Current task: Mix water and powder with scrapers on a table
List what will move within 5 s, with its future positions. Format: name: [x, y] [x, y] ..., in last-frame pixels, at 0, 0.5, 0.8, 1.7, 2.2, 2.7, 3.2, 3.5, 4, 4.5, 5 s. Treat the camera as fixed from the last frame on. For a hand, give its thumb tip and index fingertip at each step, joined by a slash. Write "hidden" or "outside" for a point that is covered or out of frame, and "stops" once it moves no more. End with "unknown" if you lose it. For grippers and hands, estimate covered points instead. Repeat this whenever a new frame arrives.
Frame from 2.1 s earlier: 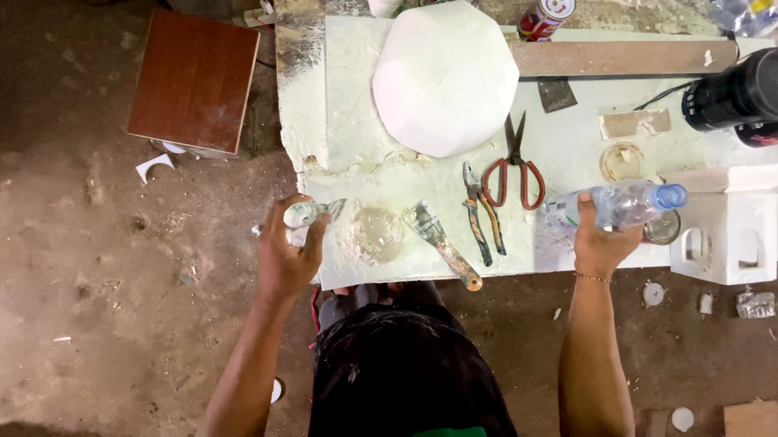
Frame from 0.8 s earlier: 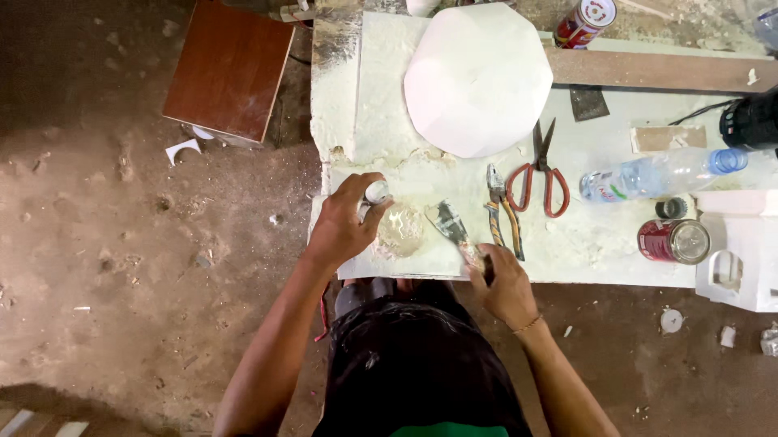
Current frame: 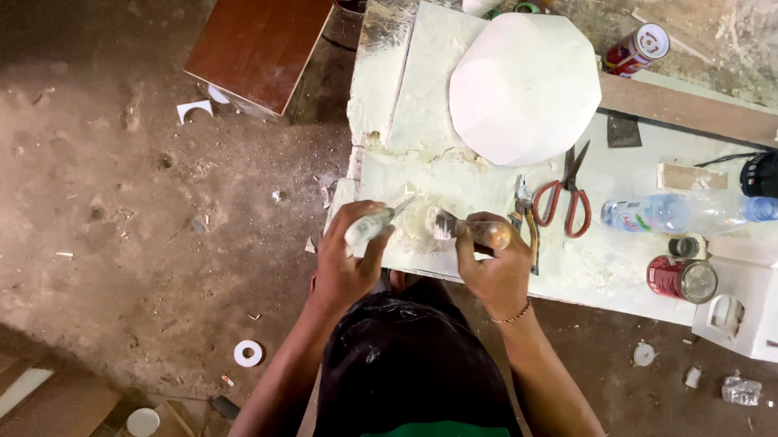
green-handled scraper: [382, 218] [402, 238] [362, 228] [382, 234] [339, 239] [324, 237] [372, 227] [367, 233] [404, 245] [350, 238] [346, 246]
orange-handled scraper: [466, 229] [459, 209] [441, 218] [441, 208] [442, 233] [437, 231] [455, 269] [438, 242] [474, 234] [425, 227] [430, 227]
left hand: [391, 227]/[385, 213] [419, 237]/[407, 218] [374, 234]/[361, 220] [399, 234]/[388, 221] [345, 243]/[329, 232] [330, 242]/[312, 230] [390, 226]/[379, 214] [377, 238]/[362, 224] [422, 247]/[409, 231] [361, 240]/[344, 229] [355, 246]/[337, 234]
right hand: [460, 227]/[466, 227] [460, 209]/[465, 198] [448, 222]/[449, 209] [439, 200]/[441, 197] [464, 242]/[448, 237] [460, 246]/[443, 239] [479, 276]/[458, 269] [459, 245]/[444, 242] [479, 218]/[488, 215] [422, 218]/[441, 215] [454, 207]/[463, 203]

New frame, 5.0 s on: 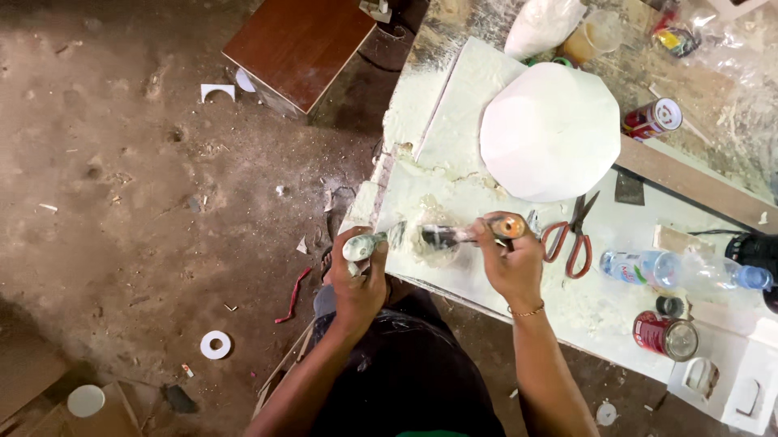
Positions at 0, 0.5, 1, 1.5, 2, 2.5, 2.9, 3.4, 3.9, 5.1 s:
green-handled scraper: [374, 242] [365, 256] [363, 244] [385, 236] [388, 217] [408, 207] [408, 205] [347, 268] [401, 278] [431, 291]
orange-handled scraper: [473, 232] [503, 235] [517, 242] [505, 245] [504, 231] [496, 234] [501, 232] [503, 286] [495, 296] [459, 299]
left hand: [383, 243]/[367, 228] [370, 258]/[363, 250] [362, 244]/[362, 235] [393, 236]/[379, 218] [410, 221]/[395, 206] [425, 212]/[413, 195] [415, 202]/[405, 191] [290, 270]/[325, 261] [377, 315]/[376, 284] [435, 311]/[429, 273]
right hand: [481, 224]/[489, 222] [515, 228]/[514, 227] [525, 235]/[529, 235] [509, 238]/[516, 239] [498, 225]/[508, 219] [490, 231]/[501, 223] [502, 227]/[515, 222] [539, 296]/[512, 288] [489, 323]/[478, 294] [456, 331]/[464, 295]

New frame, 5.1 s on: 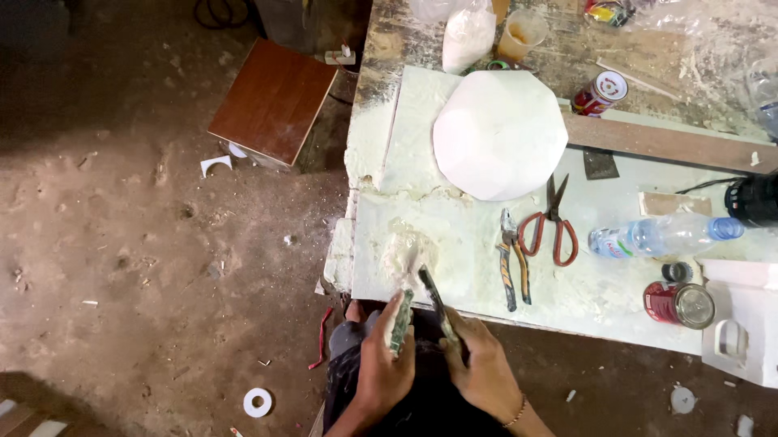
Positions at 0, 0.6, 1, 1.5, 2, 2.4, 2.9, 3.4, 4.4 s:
green-handled scraper: [404, 310] [407, 308] [404, 313] [383, 307] [398, 288] [404, 298] [363, 285] [352, 279] [353, 270]
orange-handled scraper: [439, 311] [446, 301] [454, 305] [459, 286] [436, 308] [435, 309] [466, 281] [459, 289] [473, 295]
left hand: [410, 329]/[400, 293] [410, 337]/[399, 304] [403, 343]/[398, 311] [365, 325]/[366, 297] [397, 305]/[397, 280] [413, 325]/[398, 294] [359, 318]/[355, 283] [349, 311]/[346, 274] [345, 289]/[350, 262]
right hand: [442, 343]/[443, 306] [448, 294]/[450, 324] [455, 289]/[451, 310] [457, 305]/[468, 276] [433, 334]/[435, 301] [446, 328]/[446, 301] [476, 304]/[472, 277] [471, 320]/[456, 292] [489, 319]/[474, 304]

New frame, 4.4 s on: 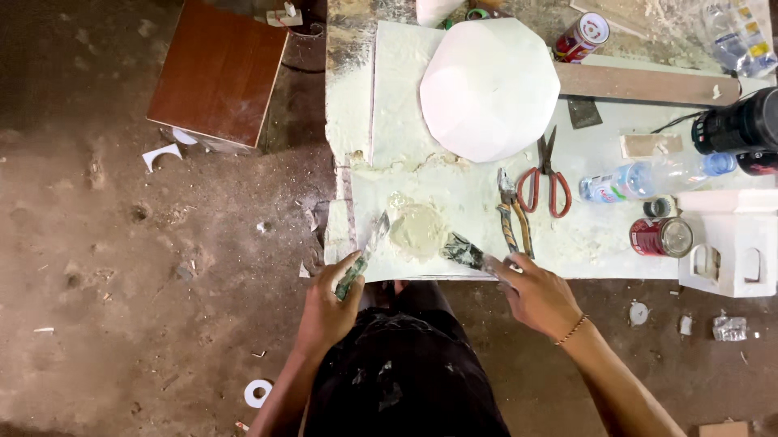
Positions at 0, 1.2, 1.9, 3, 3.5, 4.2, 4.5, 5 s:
green-handled scraper: [363, 256] [365, 265] [366, 264] [371, 250] [372, 248] [396, 284] [428, 261] [416, 287]
orange-handled scraper: [485, 262] [480, 237] [475, 231] [468, 236] [482, 233] [491, 265] [462, 289] [476, 286]
left hand: [359, 278]/[358, 248] [374, 289]/[363, 261] [368, 287]/[363, 258] [371, 277]/[367, 251] [368, 276]/[364, 247] [401, 314]/[393, 272] [433, 288]/[424, 255] [416, 320]/[406, 277]
right hand: [505, 284]/[487, 271] [492, 252]/[476, 239] [484, 244]/[477, 235] [479, 245]/[480, 254] [490, 249]/[487, 242] [496, 255]/[476, 255] [467, 293]/[448, 272] [489, 313]/[476, 287]

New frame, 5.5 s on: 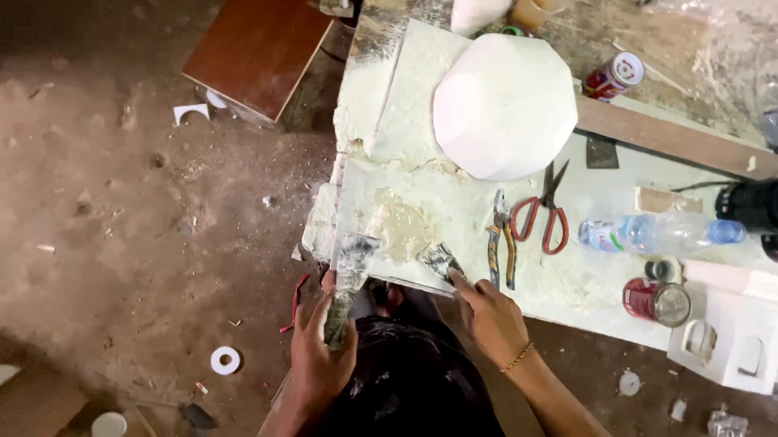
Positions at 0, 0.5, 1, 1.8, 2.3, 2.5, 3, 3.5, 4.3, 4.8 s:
green-handled scraper: [345, 291] [343, 314] [339, 322] [333, 292] [336, 285] [345, 287] [411, 277] [414, 309] [363, 300] [345, 289]
orange-handled scraper: [453, 272] [456, 263] [453, 262] [445, 267] [466, 270] [459, 265] [434, 315] [448, 286] [450, 275] [448, 248]
left hand: [349, 325]/[332, 287] [354, 342]/[334, 315] [351, 350]/[331, 326] [339, 323]/[324, 295] [339, 314]/[327, 279] [347, 315]/[344, 282] [411, 301]/[409, 283] [407, 339]/[404, 301] [365, 332]/[353, 297] [347, 321]/[332, 288]
right hand: [467, 303]/[452, 272] [469, 287]/[452, 263] [462, 286]/[448, 261] [458, 293]/[442, 265] [481, 297]/[462, 266] [471, 289]/[458, 264] [442, 324]/[428, 301] [458, 314]/[451, 285] [479, 309]/[448, 279] [457, 269]/[443, 245]

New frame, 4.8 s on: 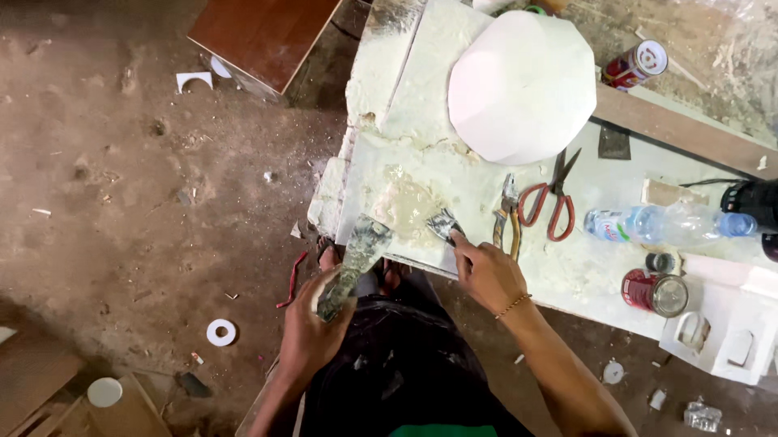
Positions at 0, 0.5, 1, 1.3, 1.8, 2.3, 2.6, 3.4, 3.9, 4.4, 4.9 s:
green-handled scraper: [351, 268] [350, 273] [386, 298] [419, 261] [389, 284] [359, 270] [354, 268] [354, 263] [358, 255] [320, 188] [335, 208]
orange-handled scraper: [455, 237] [473, 249] [485, 278] [475, 310] [463, 278] [458, 258] [463, 243] [469, 280] [464, 246] [486, 256] [485, 262]
left hand: [352, 301]/[338, 267] [350, 305]/[340, 270] [389, 308]/[398, 298] [422, 276]/[412, 257] [381, 318]/[379, 287] [358, 300]/[348, 271] [355, 298]/[343, 267] [355, 289]/[346, 261] [354, 279]/[353, 261] [351, 210]/[312, 203] [364, 242]/[338, 224]
right hand: [463, 258]/[450, 234] [483, 266]/[471, 250] [495, 277]/[486, 283] [470, 311]/[456, 285] [468, 274]/[455, 263] [474, 293]/[454, 257] [465, 265]/[459, 241] [480, 313]/[471, 278] [466, 269]/[460, 245] [492, 264]/[473, 259] [484, 271]/[483, 238]

